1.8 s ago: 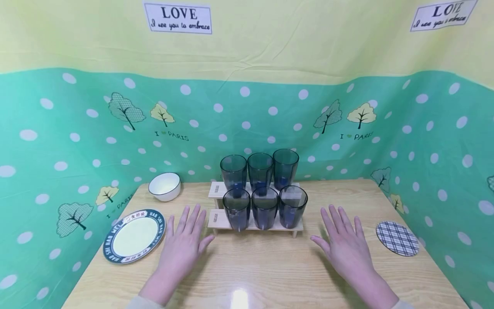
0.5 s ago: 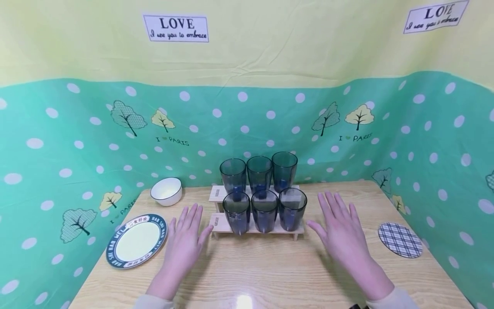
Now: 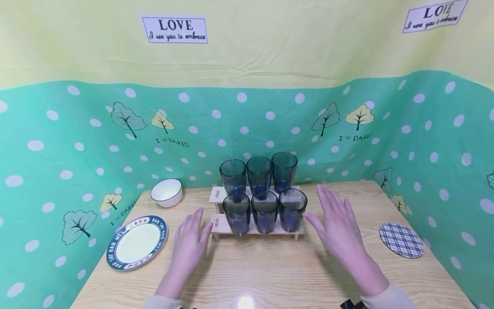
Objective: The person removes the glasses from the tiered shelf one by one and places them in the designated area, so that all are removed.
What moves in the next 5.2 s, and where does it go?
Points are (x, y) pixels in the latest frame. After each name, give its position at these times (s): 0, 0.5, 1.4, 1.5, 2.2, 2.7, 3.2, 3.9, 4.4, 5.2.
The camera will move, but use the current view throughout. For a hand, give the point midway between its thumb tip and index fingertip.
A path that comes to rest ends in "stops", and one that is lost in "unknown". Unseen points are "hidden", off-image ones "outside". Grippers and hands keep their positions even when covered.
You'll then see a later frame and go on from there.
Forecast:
dark tinted glass: (292, 210) (292, 210) (292, 210) (292, 210) (292, 210) (292, 210) (292, 211) (292, 210) (301, 207) (321, 195)
right hand: (311, 201) (306, 196) (295, 197) (295, 197) (293, 199) (291, 201) (291, 202) (292, 202) (300, 198) (322, 186)

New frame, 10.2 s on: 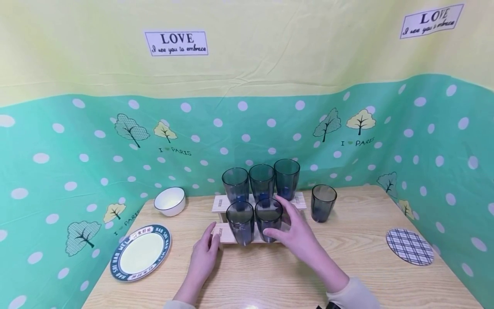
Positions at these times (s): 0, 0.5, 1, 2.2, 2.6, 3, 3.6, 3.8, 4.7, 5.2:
dark tinted glass: (269, 220) (269, 220) (269, 220) (292, 215) (315, 214) (336, 215) (356, 208) (356, 206) (350, 205) (348, 205)
right hand: (267, 213) (267, 213) (267, 213) (292, 207) (316, 207) (339, 206) (357, 198) (358, 196) (353, 196) (351, 197)

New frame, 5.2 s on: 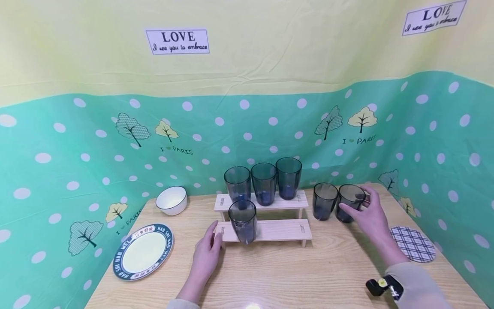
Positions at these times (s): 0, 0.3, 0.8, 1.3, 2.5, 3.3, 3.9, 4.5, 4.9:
right hand: (353, 195) (352, 195) (355, 194) (346, 187) (260, 209) (242, 216) stops

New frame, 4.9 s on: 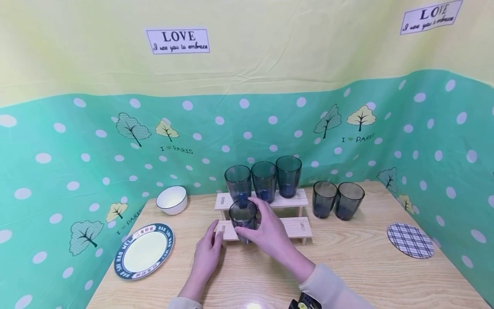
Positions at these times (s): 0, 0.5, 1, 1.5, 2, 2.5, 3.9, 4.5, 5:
dark tinted glass: (244, 221) (255, 224) (281, 224) (313, 216) (352, 214) (379, 211) (374, 204) stops
right hand: (239, 213) (250, 217) (278, 215) (313, 207) (355, 205) (382, 203) (381, 193) (380, 190) (365, 182)

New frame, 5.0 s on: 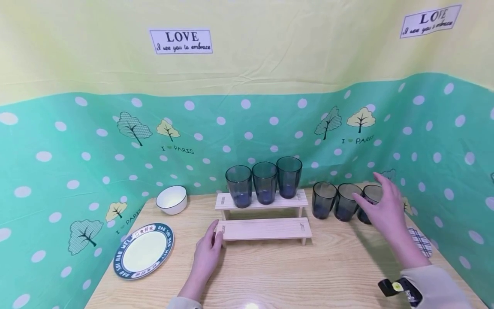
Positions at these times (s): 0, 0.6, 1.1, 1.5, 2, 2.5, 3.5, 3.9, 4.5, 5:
dark tinted glass: (289, 177) (289, 177) (289, 177) (289, 177) (289, 177) (289, 177) (302, 185) (307, 192) (313, 199) (318, 205)
right hand: (365, 183) (338, 181) (314, 181) (302, 174) (290, 167) (287, 165) (301, 173) (306, 180) (312, 188) (315, 195)

